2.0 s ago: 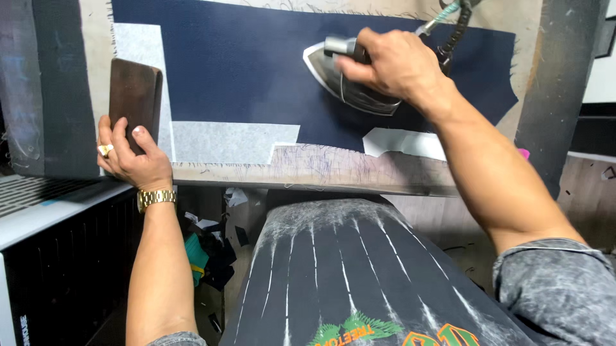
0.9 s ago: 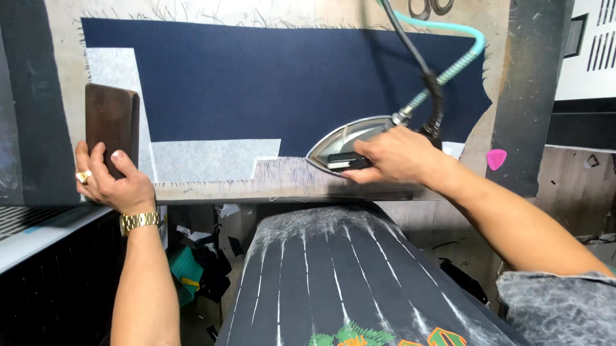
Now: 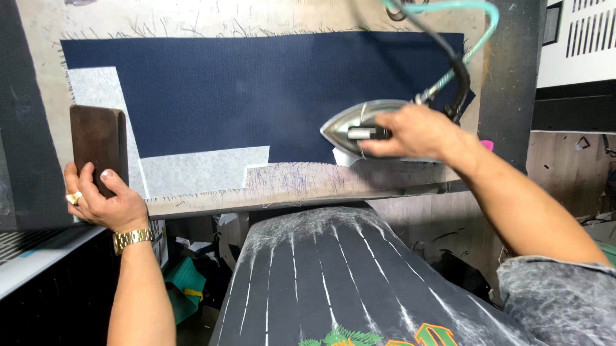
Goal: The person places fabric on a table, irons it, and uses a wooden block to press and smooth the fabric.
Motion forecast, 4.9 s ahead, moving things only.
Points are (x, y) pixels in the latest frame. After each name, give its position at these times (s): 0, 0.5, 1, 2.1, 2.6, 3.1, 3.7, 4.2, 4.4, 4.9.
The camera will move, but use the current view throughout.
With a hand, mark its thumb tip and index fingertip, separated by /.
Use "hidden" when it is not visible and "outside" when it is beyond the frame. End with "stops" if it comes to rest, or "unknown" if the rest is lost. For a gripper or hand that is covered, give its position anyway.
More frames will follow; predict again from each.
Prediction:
steam iron: (371, 130) (302, 118) (325, 63) (345, 96) (440, 60) (403, 106) (445, 149) (397, 133) (428, 135) (447, 132)
dark wooden block: (98, 149) (98, 149) (98, 149) (103, 150) (264, 134) (264, 141) (264, 141) (262, 129) (264, 129) (269, 131)
left hand: (103, 172)/(93, 166) (100, 172)/(91, 165) (100, 173)/(90, 167) (137, 168)/(103, 159) (270, 154)/(251, 146) (468, 179)/(488, 165) (396, 203)/(396, 206) (272, 151)/(258, 143) (272, 152)/(260, 144) (277, 153)/(264, 145)
right hand: (363, 143)/(381, 137) (281, 132)/(304, 110) (307, 22)/(337, 35) (320, 74)/(347, 74) (427, 32)/(446, 34) (384, 121)/(396, 100) (433, 172)/(447, 153) (380, 149)/(401, 126) (411, 153)/(431, 135) (434, 123)/(445, 114)

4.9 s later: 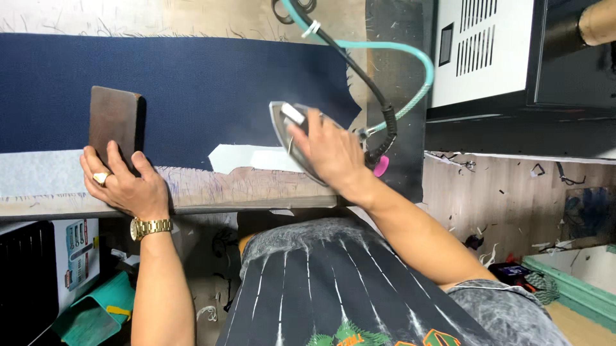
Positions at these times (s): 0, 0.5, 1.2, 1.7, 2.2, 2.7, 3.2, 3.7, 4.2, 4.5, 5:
steam iron: (308, 139) (357, 95) (277, 135) (291, 58) (272, 102) (221, 44) (326, 47) (386, 28) (383, 32) stops
dark wooden block: (116, 130) (115, 130) (114, 129) (115, 130) (115, 127) (109, 128) (210, 135) (234, 33) outside stops
left hand: (131, 154)/(114, 144) (130, 154)/(113, 144) (128, 155)/(111, 145) (130, 154)/(112, 145) (133, 149)/(109, 141) (132, 155)/(97, 134) (198, 162)/(190, 134) (216, 59)/(221, 24) (18, 48)/(7, 27) outside outside
right hand: (289, 129)/(309, 122) (354, 62)/(374, 75) (254, 148)/(282, 128) (261, 28)/(286, 29) (253, 118)/(272, 99) (191, 16)/(231, 23) (316, 29)/(347, 29) outside/(406, 10) (392, 83)/(396, 76) (308, 148)/(307, 146) (240, 153)/(246, 140)

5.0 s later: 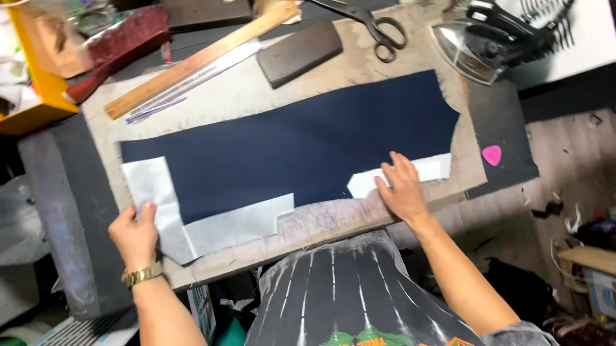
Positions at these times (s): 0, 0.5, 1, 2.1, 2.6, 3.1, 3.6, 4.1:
steam iron: (481, 46) (481, 46) (473, 42) (370, 148) (420, 95) (398, 146) (437, 165) (394, 122)
dark wooden block: (299, 54) (299, 54) (334, 61) (253, 174) (287, 173) (289, 171) stops
navy fabric panel with white interfacing: (294, 154) (274, 161) (271, 166) stops
left hand: (147, 208)/(144, 220) (203, 148)/(194, 136) (340, 93)/(335, 64) (273, 190)/(253, 177) (305, 189)/(288, 178) (309, 186)/(293, 178) (312, 184)/(295, 175) (313, 184)/(297, 173)
right hand: (381, 178)/(384, 166) (406, 162)/(409, 154) (489, 30)/(501, 10) (364, 142)/(385, 137) (414, 75)/(433, 78) (410, 170)/(409, 143) (461, 196)/(452, 167) (392, 120)/(391, 100)

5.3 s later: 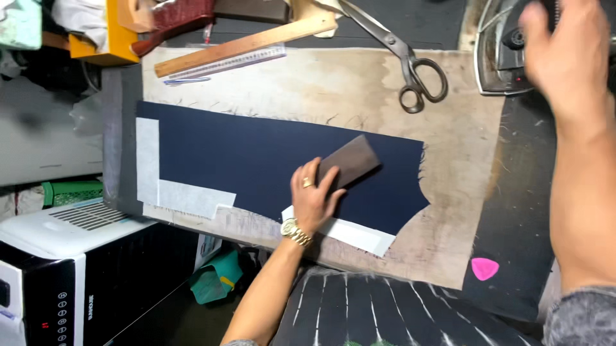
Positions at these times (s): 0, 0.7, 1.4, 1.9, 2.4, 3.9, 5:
steam iron: (510, 48) (489, 87) stops
dark wooden block: (346, 163) (267, 56) stops
navy fabric panel with white interfacing: (274, 168) (274, 168) (231, 140) (258, 172) (263, 171) (273, 166) (277, 162)
left hand: (339, 187)/(331, 168) (208, 93)/(209, 88) (81, 122)/(85, 114) (131, 191)/(136, 176) (161, 179)/(162, 168) (225, 137)/(230, 132) (194, 165)/(183, 145)
right hand: (520, 29)/(543, 11) (453, 144)/(456, 140) (439, 167)/(439, 165) (401, 248)/(398, 246) (345, 193)/(350, 187) (284, 130)/(285, 123) (335, 234)/(338, 220)

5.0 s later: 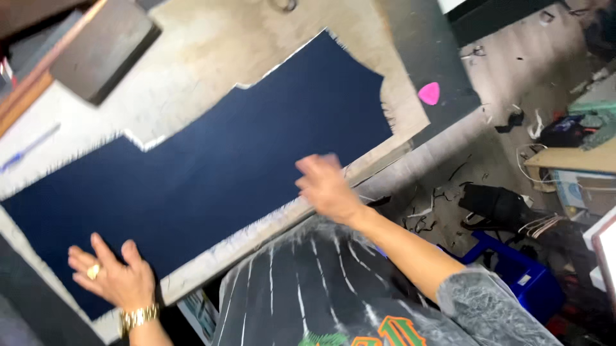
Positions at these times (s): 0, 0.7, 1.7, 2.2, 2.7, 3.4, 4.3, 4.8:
navy fabric panel with white interfacing: (212, 173) (224, 190) (213, 193) (182, 147) stops
left hand: (127, 243)/(93, 236) (116, 244)/(83, 241) (111, 244)/(83, 235) (200, 218)/(188, 205) (390, 220)/(404, 213) (314, 267)/(310, 257) (329, 232)/(325, 226) (343, 247)/(339, 241)
right hand: (321, 173)/(312, 161) (328, 132)/(331, 117) (328, 124)/(332, 112) (406, 157)/(406, 147) (400, 323)/(402, 317) (446, 344)/(442, 341) (441, 295)/(439, 301) (443, 293)/(439, 300)

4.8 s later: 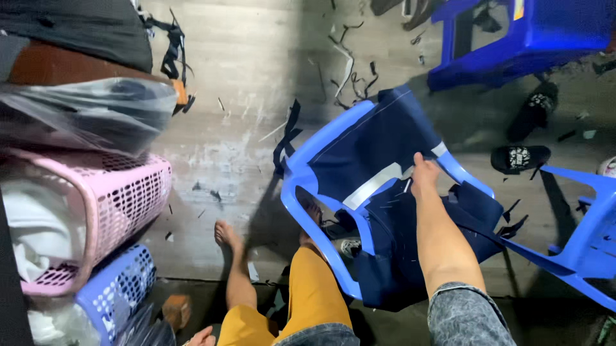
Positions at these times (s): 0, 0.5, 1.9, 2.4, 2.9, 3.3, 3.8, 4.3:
navy fabric panel with chalk marks: (375, 149) (438, 207) outside outside outside outside outside outside
left hand: (240, 234)/(237, 230) (229, 321)/(232, 303) outside outside outside outside outside outside
right hand: (414, 155)/(417, 166) (435, 209)/(448, 223) unknown

